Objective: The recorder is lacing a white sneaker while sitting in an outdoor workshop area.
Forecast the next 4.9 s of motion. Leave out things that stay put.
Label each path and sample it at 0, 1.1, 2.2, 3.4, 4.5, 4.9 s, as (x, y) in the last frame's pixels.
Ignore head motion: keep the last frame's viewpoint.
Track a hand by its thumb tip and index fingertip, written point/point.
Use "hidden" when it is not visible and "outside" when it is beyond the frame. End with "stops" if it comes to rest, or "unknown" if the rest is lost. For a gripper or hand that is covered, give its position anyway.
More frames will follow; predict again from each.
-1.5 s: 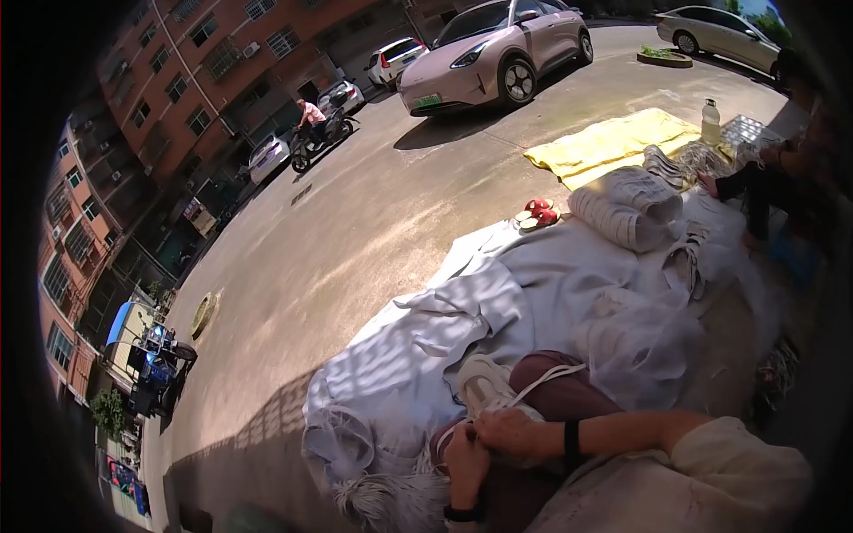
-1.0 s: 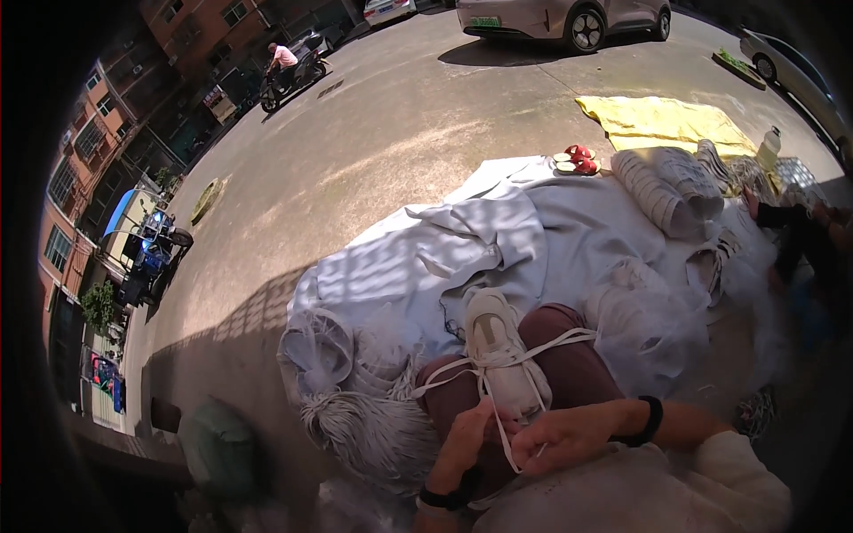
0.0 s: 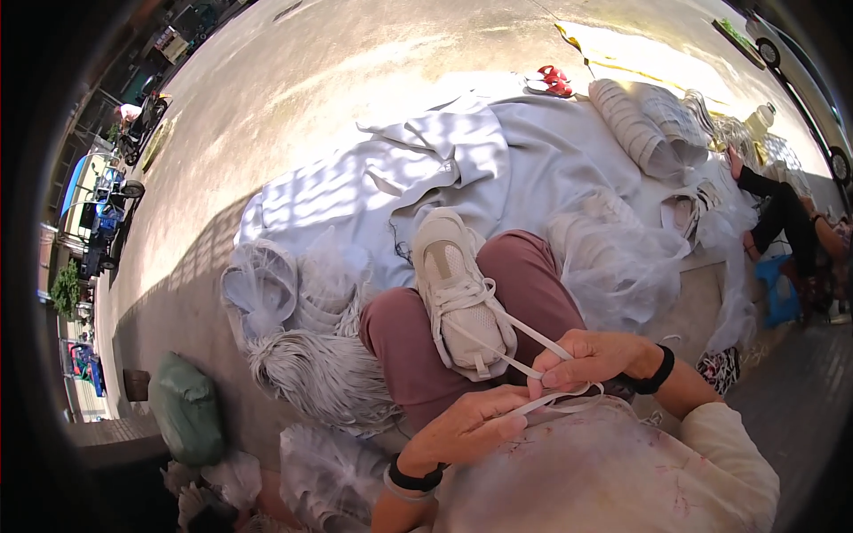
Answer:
left hand: (520, 417)/(537, 409) (416, 323)/(422, 327) (465, 368)/(462, 393) (375, 412)/(406, 433) (300, 387)/(291, 359) (419, 354)/(422, 354)
right hand: (544, 381)/(539, 399) (491, 485)/(487, 470) (481, 311)/(480, 301) (507, 334)/(509, 350) (581, 253)/(576, 251) (559, 352)/(551, 346)

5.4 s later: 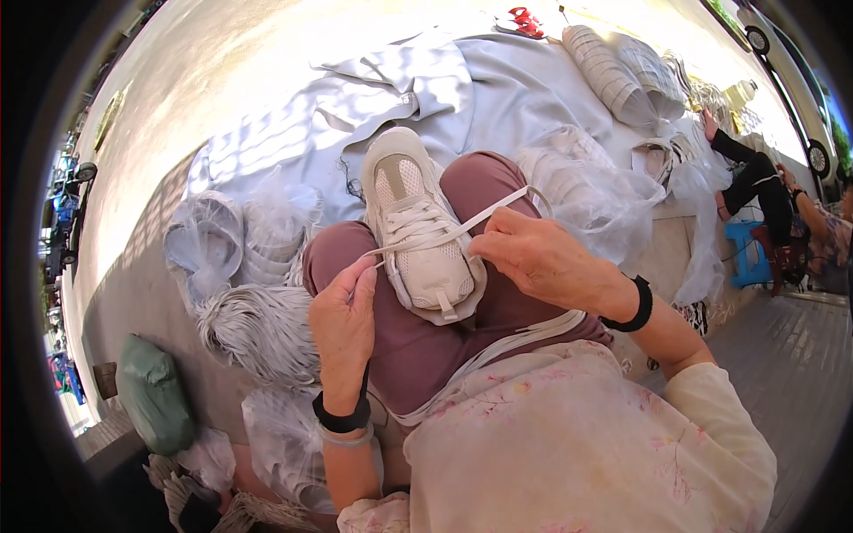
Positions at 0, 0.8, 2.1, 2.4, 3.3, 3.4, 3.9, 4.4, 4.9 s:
left hand: (371, 269)/(370, 261) (377, 254)/(381, 258) (376, 277)/(376, 252) (385, 269)/(391, 248) (434, 304)/(432, 294) (426, 302)/(419, 289) (404, 294)/(403, 284) (433, 325)/(413, 322) (439, 302)/(421, 288)
right hand: (492, 257)/(483, 251) (467, 223)/(463, 219) (450, 242)/(457, 235) (462, 259)/(464, 244) (462, 251)/(459, 241) (461, 250)/(458, 241) (482, 419)/(481, 412) (493, 337)/(481, 329) (433, 299)/(439, 298)

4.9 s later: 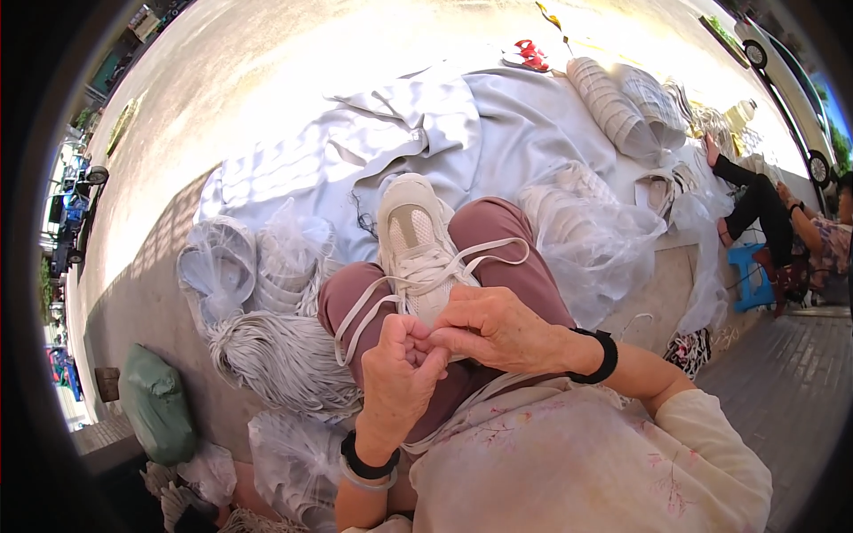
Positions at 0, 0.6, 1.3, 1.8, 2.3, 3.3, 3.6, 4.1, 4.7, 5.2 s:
left hand: (447, 342)/(430, 328) (437, 336)/(435, 337) (417, 307)/(413, 307) (411, 306)/(412, 305) (414, 305)/(410, 306) (428, 306)/(424, 300) (425, 300)/(421, 292) (431, 297)/(426, 291) (424, 297)/(416, 287) (481, 319)/(479, 312)
right hand: (441, 340)/(447, 338) (460, 317)/(457, 315) (456, 301)/(457, 295) (448, 297)/(445, 288) (452, 296)/(453, 289) (462, 289)/(456, 281) (462, 291)/(456, 281) (460, 298)/(457, 293) (453, 308)/(450, 298) (502, 285)/(480, 275)

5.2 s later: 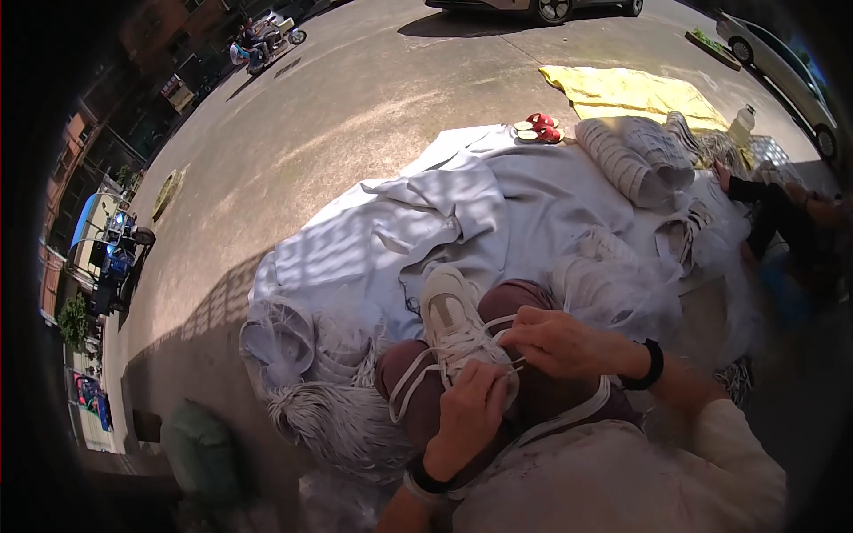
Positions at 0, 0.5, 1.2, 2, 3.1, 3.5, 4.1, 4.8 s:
left hand: (507, 378)/(505, 373) (561, 414)/(559, 406) (456, 366)/(451, 370) (459, 367)/(453, 371) (457, 372)/(452, 363) (460, 370)/(455, 363) (302, 393)/(315, 406) (242, 456)/(246, 454)
right hand: (523, 350)/(505, 344) (501, 356)/(492, 350) (494, 359)/(491, 356) (491, 360)/(492, 357) (485, 372)/(471, 359) (484, 375)/(469, 362) (449, 432)/(453, 427) (607, 280)/(606, 292)

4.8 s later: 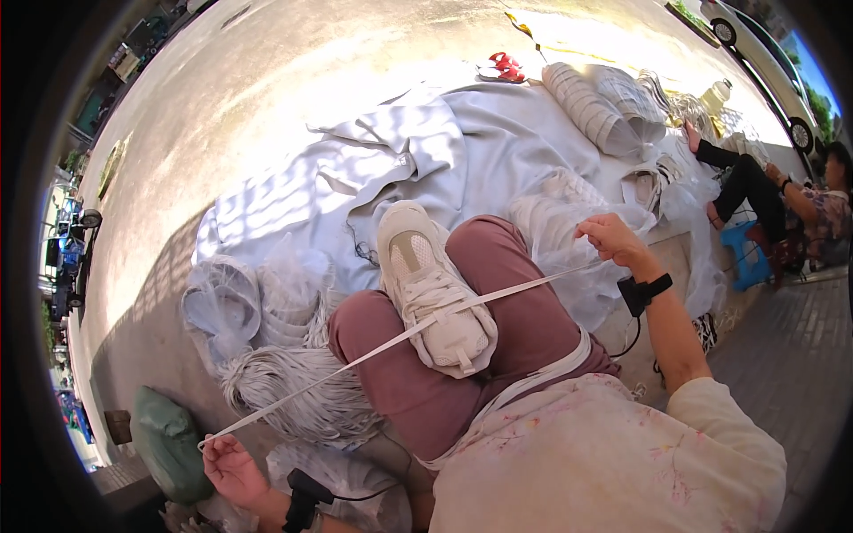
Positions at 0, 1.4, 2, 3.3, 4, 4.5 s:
left hand: (202, 451)/(206, 448) (399, 307)/(403, 325) (403, 308)/(402, 326) (398, 325)/(391, 323) (409, 325)/(401, 335) (413, 334)/(403, 331)
right hand: (583, 221)/(581, 234) (462, 301)/(462, 305) (475, 303)/(472, 295) (466, 296)/(468, 302) (471, 316)/(481, 301) (471, 319)/(485, 310)

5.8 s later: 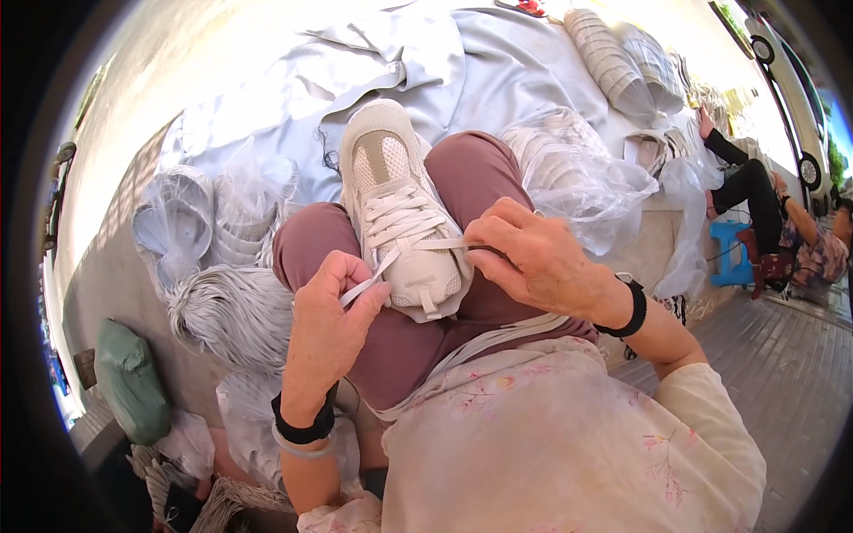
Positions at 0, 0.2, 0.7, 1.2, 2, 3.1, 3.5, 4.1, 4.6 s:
white shoelace: (404, 231) (409, 230) (405, 225) (409, 221) (402, 223) (393, 216) (400, 215) stops
left hand: (381, 289)/(364, 286) (343, 276)/(327, 280) (379, 274)/(371, 264) (370, 255)/(372, 240) (372, 264)/(369, 249) (365, 252)/(365, 247) (383, 258)/(376, 252) (390, 254)/(389, 248) (385, 271)/(396, 254)
right hand: (479, 261)/(475, 242) (475, 262)/(470, 246) (456, 263)/(452, 245) (453, 261)/(447, 242) (435, 257)/(450, 252) (428, 270)/(426, 249) (436, 247)/(439, 238) (457, 263)/(448, 247) (433, 242)/(448, 253)

